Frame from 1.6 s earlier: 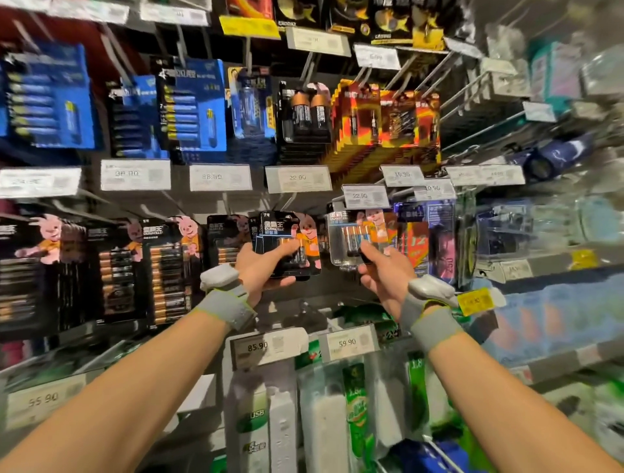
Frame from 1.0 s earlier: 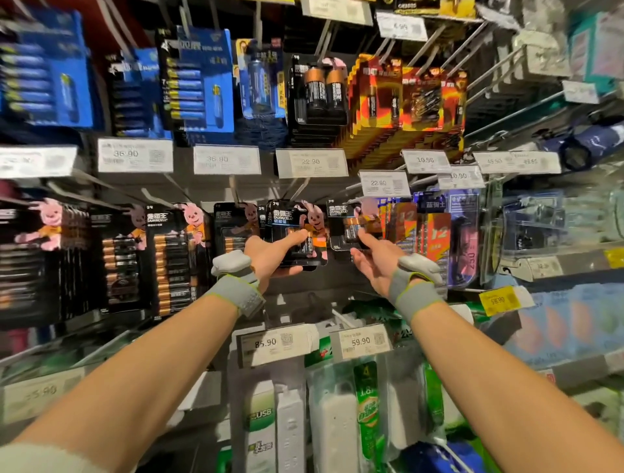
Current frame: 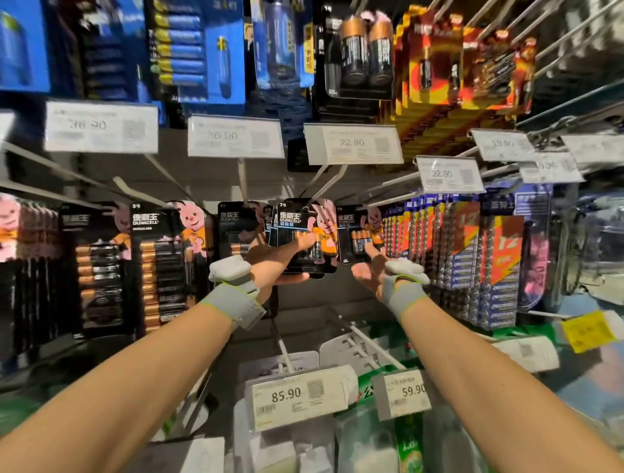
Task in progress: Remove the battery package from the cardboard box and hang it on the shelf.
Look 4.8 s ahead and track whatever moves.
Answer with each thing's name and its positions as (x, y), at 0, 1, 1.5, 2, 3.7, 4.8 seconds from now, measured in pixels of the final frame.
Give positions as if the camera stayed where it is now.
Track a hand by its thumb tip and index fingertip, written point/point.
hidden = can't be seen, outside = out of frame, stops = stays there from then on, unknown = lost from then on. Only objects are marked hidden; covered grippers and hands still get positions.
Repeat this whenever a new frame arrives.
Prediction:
black Duracell battery pack: (359, 233) (375, 222) hidden hidden hidden hidden
black Duracell battery pack: (307, 236) (354, 264) (410, 246) (427, 225) (361, 233) (365, 227)
black Duracell battery pack: hidden hidden (327, 270) (337, 263) (297, 246) (312, 280)
bunch of black Duracell battery packs: (300, 237) (308, 269) (316, 274) (329, 266) (293, 247) (268, 279)
left hand: (316, 235)/(305, 228) (334, 270)/(325, 272) (336, 265)/(331, 264) (345, 254)/(339, 250) (302, 243)/(299, 240) (297, 268)/(280, 274)
right hand: (364, 248)/(361, 255) (363, 284)/(366, 288) (430, 265)/(430, 262) (447, 245)/(464, 242) (370, 247)/(372, 255) (321, 286)/(330, 287)

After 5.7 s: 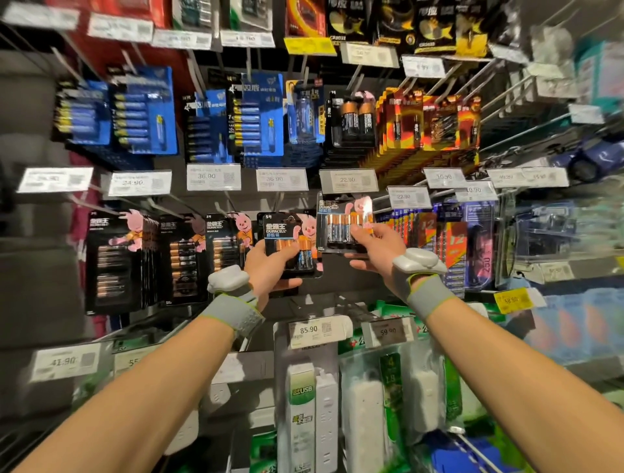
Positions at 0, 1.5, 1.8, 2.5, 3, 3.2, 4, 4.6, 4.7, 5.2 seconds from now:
black Duracell battery pack: (344, 222) (325, 230) (323, 231) (329, 229) hidden hidden hidden hidden hidden hidden
bunch of black Duracell battery packs: (290, 244) (284, 235) (285, 236) (298, 234) (329, 237) (340, 236) (348, 220) (332, 226) (329, 227) (324, 228)
left hand: (296, 241)/(289, 238) (289, 231)/(266, 228) (290, 233)/(274, 230) (296, 231)/(294, 230) (323, 236)/(327, 237) (336, 238)/(330, 240) (339, 221)/(321, 240) (312, 248)/(314, 245) (312, 248)/(314, 243) (307, 251)/(306, 247)
right hand: (352, 223)/(360, 222) (330, 229)/(335, 229) (328, 234)/(334, 231) (335, 238)/(344, 243) (338, 245)/(341, 250) (350, 240)/(354, 242) (357, 222)/(360, 226) (341, 232)/(345, 237) (334, 229)/(345, 237) (332, 235)/(340, 247)

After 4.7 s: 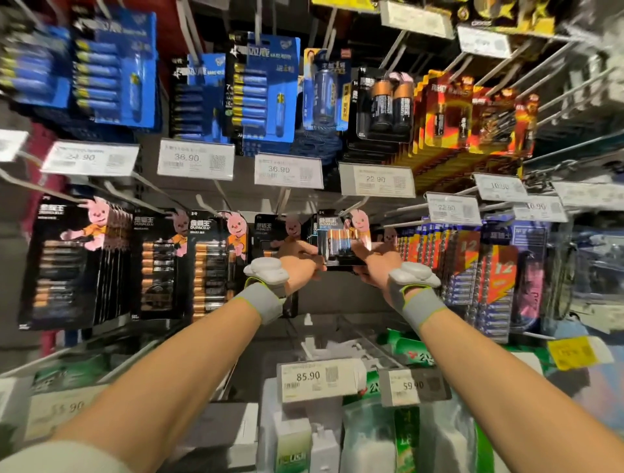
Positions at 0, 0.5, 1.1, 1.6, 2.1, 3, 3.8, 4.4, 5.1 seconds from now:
bunch of black Duracell battery packs: (343, 239) (336, 239) (332, 245) hidden hidden hidden hidden hidden hidden
left hand: (319, 263)/(322, 257) (312, 266)/(311, 261) (340, 299)/(344, 307) outside unknown
right hand: (348, 241)/(361, 252) (344, 248)/(353, 263) (393, 287)/(394, 301) outside unknown

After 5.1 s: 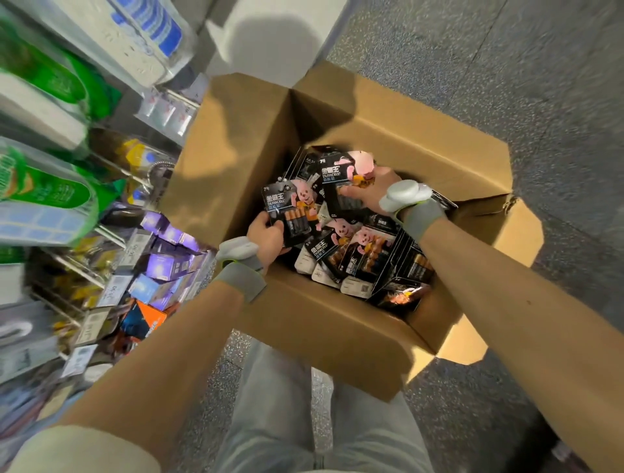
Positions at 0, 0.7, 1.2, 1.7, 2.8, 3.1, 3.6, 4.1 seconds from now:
bunch of black Duracell battery packs: (291, 210) (295, 206) (309, 215) (302, 218) (281, 214) (287, 216) (292, 218) (288, 213)
black Duracell battery pack: (348, 182) (341, 204) (320, 214) hidden hidden hidden hidden hidden
black Duracell battery pack: (330, 245) (330, 245) (339, 230) (307, 216) (288, 211) (295, 216) (300, 218) (293, 214)
black Duracell battery pack: (369, 252) (369, 252) (369, 252) (358, 256) (340, 250) stops
left hand: (277, 223)/(279, 215) (289, 214)/(300, 209) (319, 224)/(305, 213) (306, 231)/(291, 216) (288, 226)/(271, 214) (294, 228)/(278, 216) (298, 230)/(282, 217) (295, 225)/(277, 212)
right hand: (336, 189)/(352, 181) (338, 206)/(350, 203) (367, 230)/(360, 216) (370, 263)/(375, 241) (354, 235)/(362, 241) (359, 236)/(361, 249) (354, 233)/(354, 257) (353, 232)/(355, 245)

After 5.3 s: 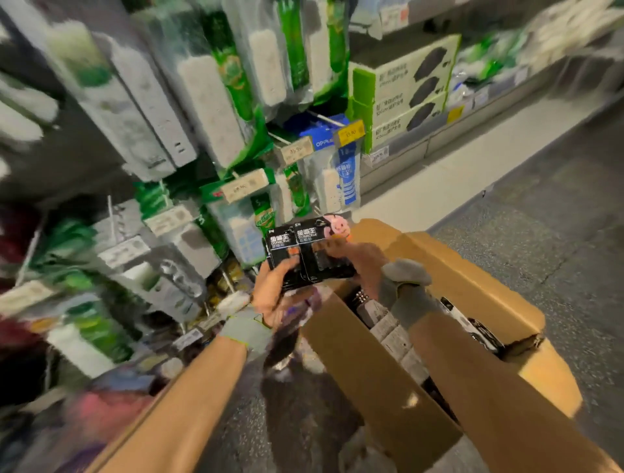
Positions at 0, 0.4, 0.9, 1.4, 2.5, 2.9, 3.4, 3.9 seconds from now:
bunch of black Duracell battery packs: (287, 256) (119, 292) outside outside outside outside outside outside
black Duracell battery pack: (325, 248) (137, 288) outside outside outside outside outside outside
left hand: (300, 258)/(298, 255) (128, 280)/(152, 266) outside outside outside outside outside outside
right hand: (324, 253)/(325, 254) (174, 272)/(181, 273) outside outside outside outside outside outside

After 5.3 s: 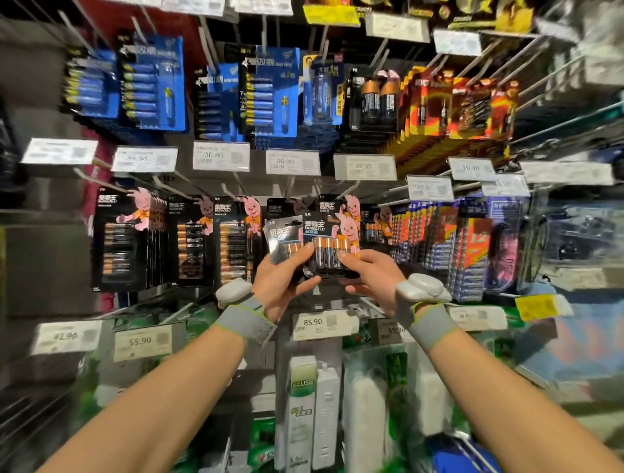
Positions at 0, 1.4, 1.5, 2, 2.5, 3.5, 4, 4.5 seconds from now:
bunch of black Duracell battery packs: (288, 244) (291, 231) (287, 229) (284, 226) (290, 229) (295, 251) (288, 248) (313, 247)
black Duracell battery pack: hidden (297, 230) (292, 227) (290, 225) (298, 229) (325, 249) (336, 252) (376, 249)
black Duracell battery pack: (331, 243) (351, 213) (347, 213) (342, 217) (341, 219) (342, 208) stops
left hand: (313, 244)/(308, 238) (304, 227)/(300, 224) (299, 225)/(297, 223) (297, 226)/(295, 228) (302, 228)/(298, 223) (315, 248)/(315, 244) (310, 249)/(308, 241) (312, 243)/(312, 239)
right hand: (336, 250)/(341, 256) (354, 218)/(366, 223) (351, 219)/(363, 225) (346, 225)/(353, 228) (348, 230)/(356, 246) (345, 264)/(347, 261) (338, 260)/(347, 260) (381, 252)/(388, 254)

